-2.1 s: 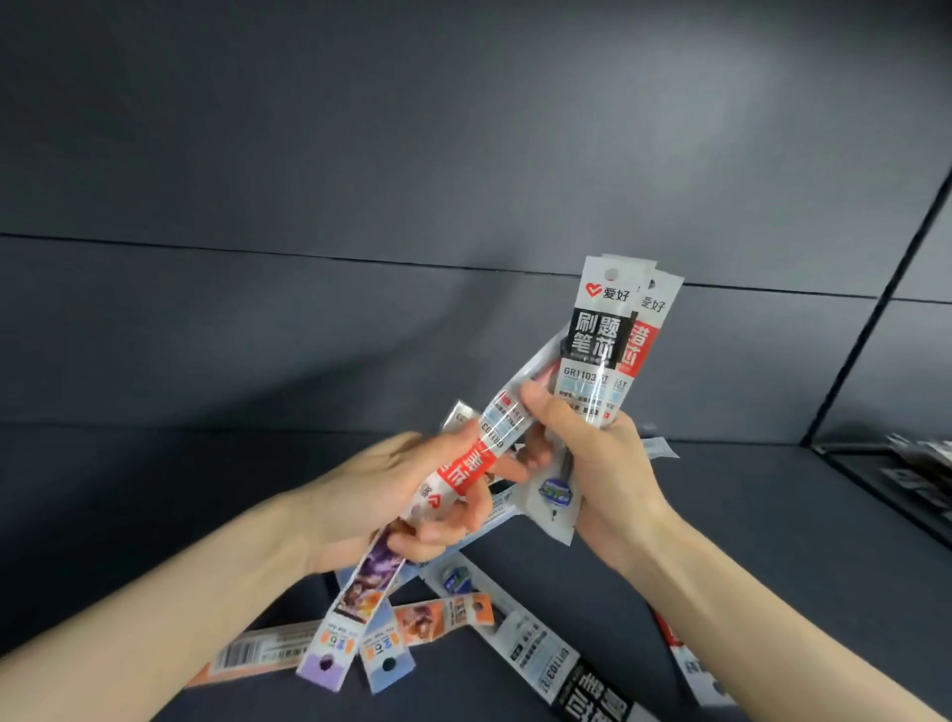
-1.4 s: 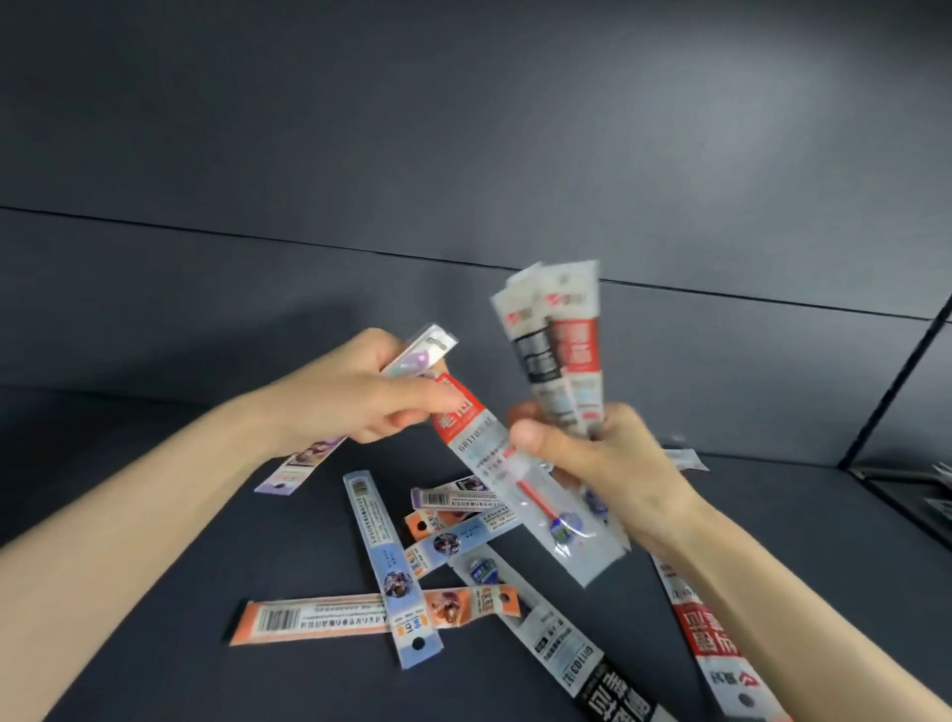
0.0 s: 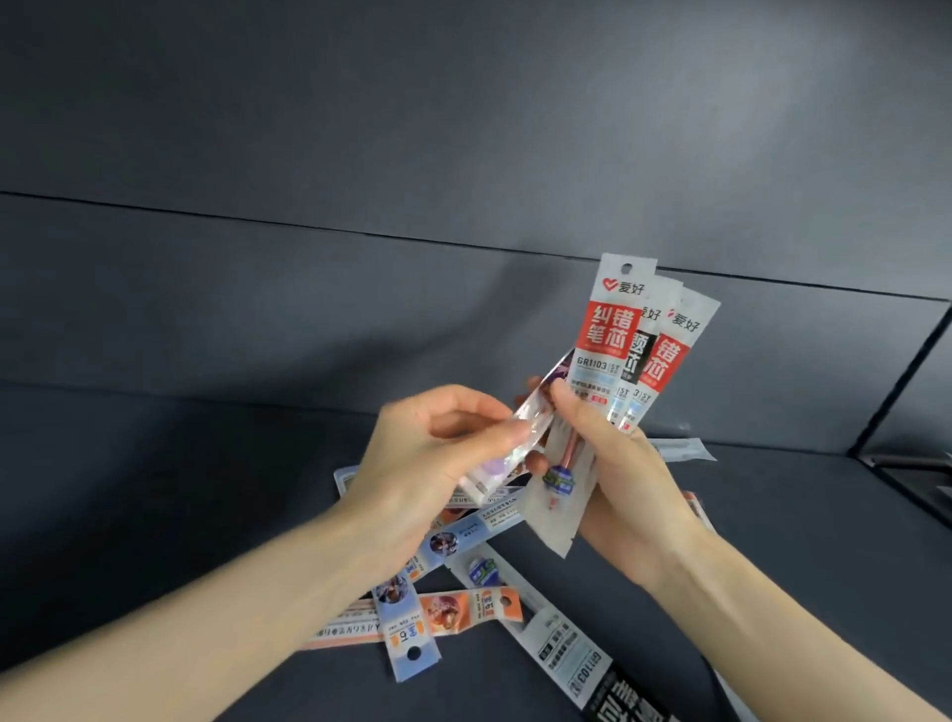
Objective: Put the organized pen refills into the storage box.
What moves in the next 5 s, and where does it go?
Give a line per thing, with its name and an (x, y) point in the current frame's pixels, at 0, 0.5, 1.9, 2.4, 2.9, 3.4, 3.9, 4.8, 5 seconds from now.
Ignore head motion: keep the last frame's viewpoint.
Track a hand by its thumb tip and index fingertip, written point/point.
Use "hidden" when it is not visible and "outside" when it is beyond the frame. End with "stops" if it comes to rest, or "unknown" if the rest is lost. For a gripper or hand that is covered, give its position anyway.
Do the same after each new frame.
bundle of pen refill packs: (613, 395) (620, 433) (705, 551) (728, 565) (666, 504) (770, 478) (824, 422) (943, 450) outside
purple cartoon pen refill pack: (533, 420) (566, 419) (670, 557) hidden hidden hidden hidden hidden hidden
blue cartoon pen refill pack: (387, 581) (387, 581) (323, 649) (640, 580) (636, 520) (749, 478) (820, 418) (946, 434) outside
orange cartoon pen refill pack: (366, 622) (366, 622) (372, 670) (654, 502) hidden hidden hidden hidden hidden
black-label pen refill pack: (669, 450) (669, 450) (669, 450) (669, 450) (669, 450) (669, 450) (640, 447) (821, 411) (800, 432)
left hand: (532, 429)/(518, 423) (537, 477)/(526, 450) (415, 647)/(389, 632) (696, 466)/(631, 452) (741, 477)/(711, 441) (768, 416)/(738, 404) (623, 457)/(606, 429) (793, 474)/(807, 461) (772, 490)/(782, 471)
right hand: (547, 388)/(523, 391) (554, 419)/(515, 431) (606, 569)/(658, 618) (612, 634)/(597, 583) (607, 582)/(559, 500) (691, 498)/(700, 519) (760, 429)/(787, 454) (881, 434)/(848, 455) (914, 479)/(922, 504)

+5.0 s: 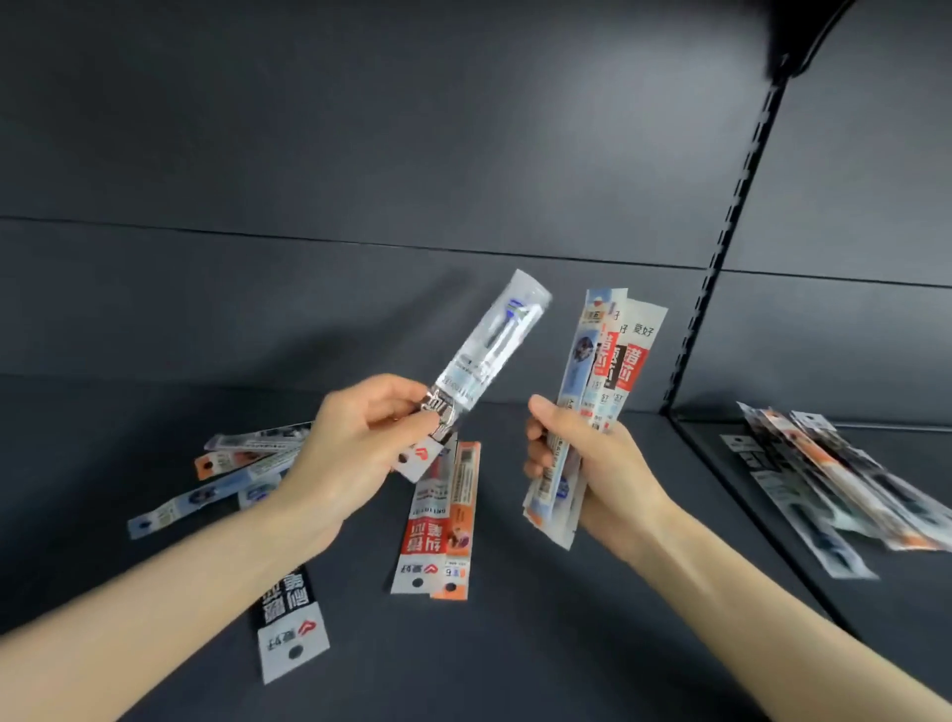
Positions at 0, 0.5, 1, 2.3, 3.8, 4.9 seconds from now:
bundle of pen refill packs: (589, 414) (593, 466) (577, 503) (629, 420) (499, 460) (331, 366)
blue cartoon pen refill pack: (573, 399) (563, 463) hidden hidden hidden hidden
black-label pen refill pack: (473, 372) (516, 516) (519, 511) (589, 414) hidden hidden
red-label pen refill pack: (427, 518) (427, 518) (427, 518) (469, 526) hidden hidden
blue cartoon pen refill pack: (216, 491) (216, 491) (216, 491) (216, 491) (216, 491) (225, 461)
purple cartoon pen refill pack: (260, 444) (260, 444) (260, 444) (260, 444) (260, 444) (252, 424)
left hand: (437, 416)/(445, 401) (498, 451)/(515, 384) (513, 410)/(494, 325) (422, 509)/(434, 522) (552, 428)/(537, 400) (264, 454)/(276, 433)
right hand: (526, 400)/(543, 421) (536, 495)/(511, 486) (519, 535)/(475, 513) (552, 447)/(550, 447) (444, 543)/(441, 518) (283, 403)/(295, 406)

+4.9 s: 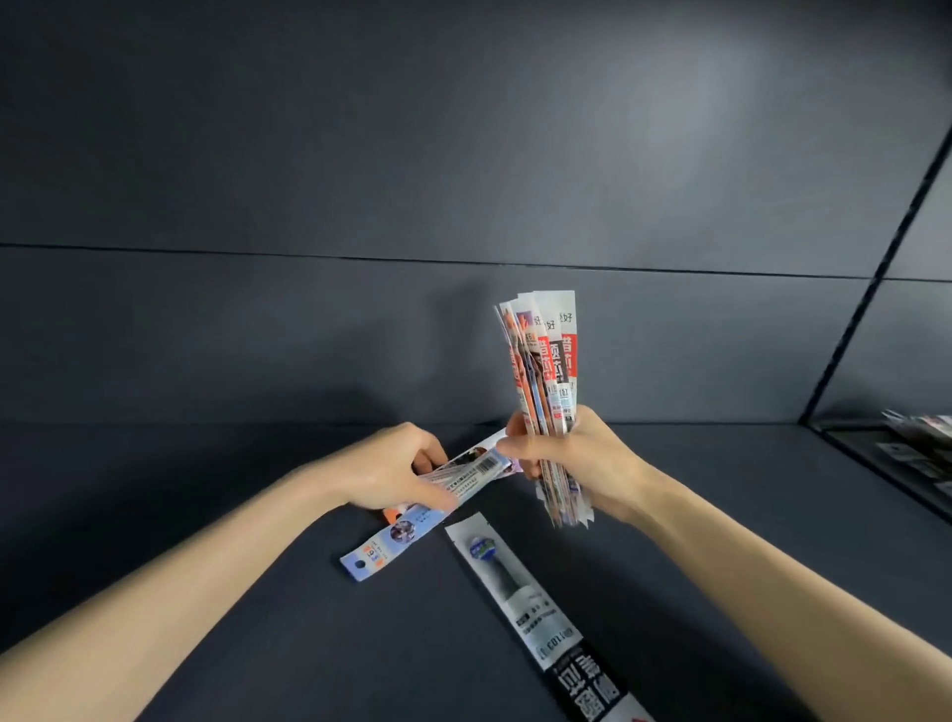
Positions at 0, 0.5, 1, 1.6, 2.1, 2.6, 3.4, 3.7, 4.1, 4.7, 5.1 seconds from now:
bundle of pen refill packs: (547, 405) (556, 388) (574, 377) (566, 381) (579, 385) (588, 350) (561, 383) (553, 387) (559, 385) (578, 378) (560, 386)
blue cartoon pen refill pack: (424, 514) (393, 412) (454, 422) (431, 401) (512, 383) (437, 322) hidden hidden hidden hidden hidden
purple cartoon pen refill pack: (469, 473) (419, 362) (481, 381) (454, 357) (465, 376) (390, 316) (423, 349) (474, 380) (477, 389) (527, 389) (535, 415)
blue and white cartoon pen refill pack: (461, 459) (447, 361) (499, 398) (467, 413) (440, 426) (372, 368) (380, 399) (414, 426) (409, 423) (399, 410) (371, 368)
left hand: (459, 502)/(453, 475) (416, 395)/(429, 387) (465, 415)/(485, 419) (442, 388)/(468, 391) (492, 443)/(486, 427) (405, 371)/(412, 379) (421, 363)/(439, 381) (466, 399)/(485, 418) (476, 417)/(476, 413) (436, 369)/(453, 405) (389, 336)/(417, 331)
right hand: (495, 447)/(512, 450) (502, 405)/(504, 413) (510, 379)/(493, 364) (515, 388)/(499, 378) (520, 379)/(502, 357) (524, 364)/(525, 358) (502, 399)/(507, 398) (493, 400)/(496, 392) (506, 387)/(500, 389) (530, 371)/(521, 365) (504, 405)/(515, 400)

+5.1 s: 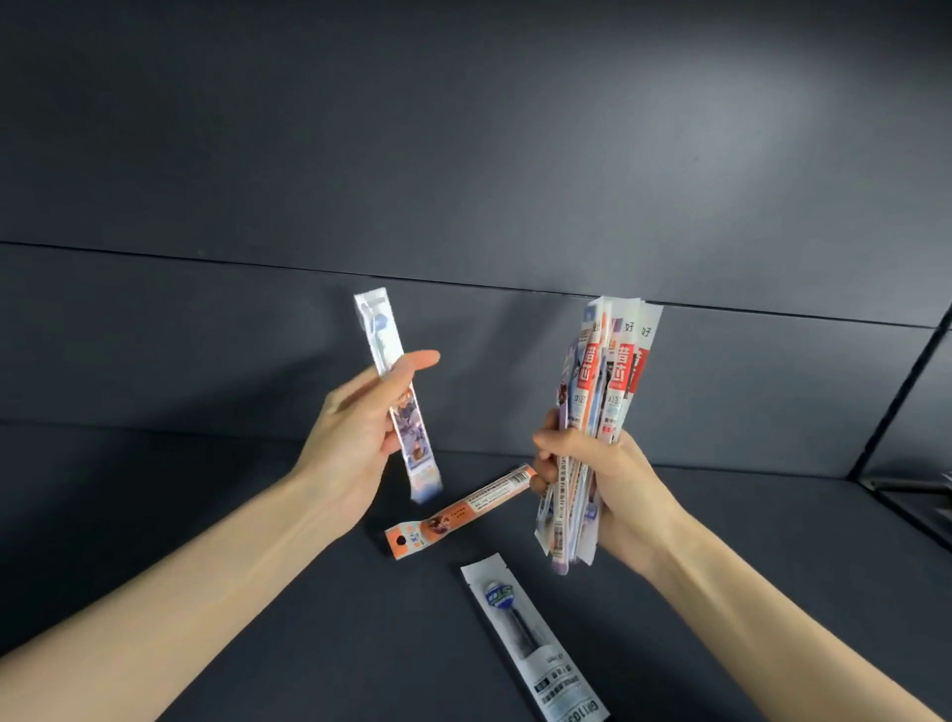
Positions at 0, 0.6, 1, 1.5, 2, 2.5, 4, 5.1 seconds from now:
bundle of pen refill packs: (595, 426) (638, 416) (591, 434) (605, 438) (577, 432) (744, 513) (801, 625) (671, 572)
blue and white cartoon pen refill pack: (397, 395) (500, 416) (549, 413) hidden hidden hidden hidden hidden
orange cartoon pen refill pack: (461, 511) (461, 511) (466, 510) (471, 509) (497, 449) hidden hidden hidden
black-label pen refill pack: (544, 661) (544, 661) (544, 661) (544, 661) (544, 661) (544, 661) (586, 553) (569, 525)
left hand: (417, 360)/(445, 357) (470, 417)/(487, 407) (509, 463)/(497, 468) (462, 530)/(445, 512) (488, 413)/(482, 395) (817, 494)/(743, 414) (698, 557)/(668, 466) (758, 544)/(702, 487)
right hand: (533, 443)/(545, 437) (567, 405)/(577, 404) (523, 426)/(507, 412) (548, 456)/(546, 435) (522, 470)/(523, 458) (686, 577)/(679, 561) (745, 715)/(687, 629) (635, 715)/(619, 633)

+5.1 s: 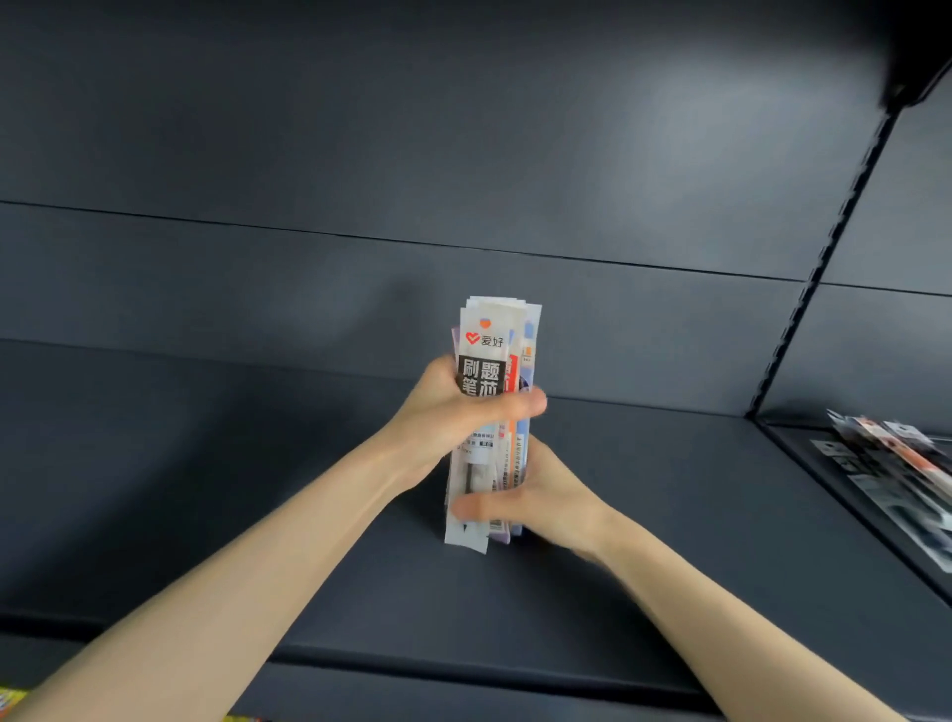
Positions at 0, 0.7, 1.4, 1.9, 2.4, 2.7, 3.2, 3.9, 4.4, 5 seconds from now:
bundle of pen refill packs: (492, 421) (683, 430) outside outside outside outside outside outside outside outside
black-label pen refill pack: (479, 429) (617, 423) hidden hidden hidden hidden hidden hidden hidden hidden
pile of assorted pen refill packs: (895, 476) (895, 476) (895, 476) (895, 476) (802, 511) (807, 513) (808, 507) hidden hidden hidden
left hand: (542, 399)/(526, 371) (728, 397)/(726, 382) outside outside/(880, 421) outside/(842, 436) outside outside outside outside outside
right hand: (456, 505)/(459, 463) (661, 492)/(654, 451) outside outside/(951, 457) outside/(940, 454) outside outside outside outside outside

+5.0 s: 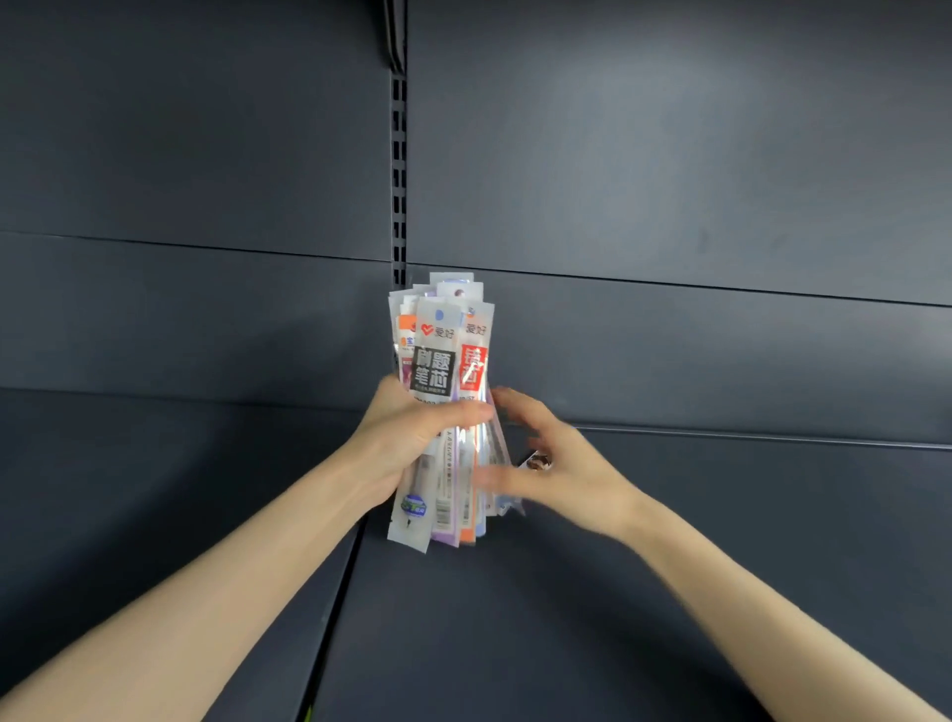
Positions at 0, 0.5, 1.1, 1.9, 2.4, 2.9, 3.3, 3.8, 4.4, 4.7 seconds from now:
bundle of pen refill packs: (443, 414) (426, 416) (434, 421) (469, 419) (490, 419) (489, 424) (493, 426) (902, 530) outside outside
left hand: (489, 414)/(486, 388) (473, 407)/(465, 394) (482, 415)/(477, 401) (516, 421)/(511, 378) (521, 447)/(517, 391) (522, 446)/(525, 399) (535, 420)/(540, 390) outside outside outside
right hand: (465, 470)/(480, 390) (509, 484)/(525, 462) (535, 477)/(534, 475) (457, 493)/(472, 419) (454, 504)/(478, 405) (458, 494)/(462, 415) (472, 487)/(470, 435) (856, 612)/(811, 520) outside outside

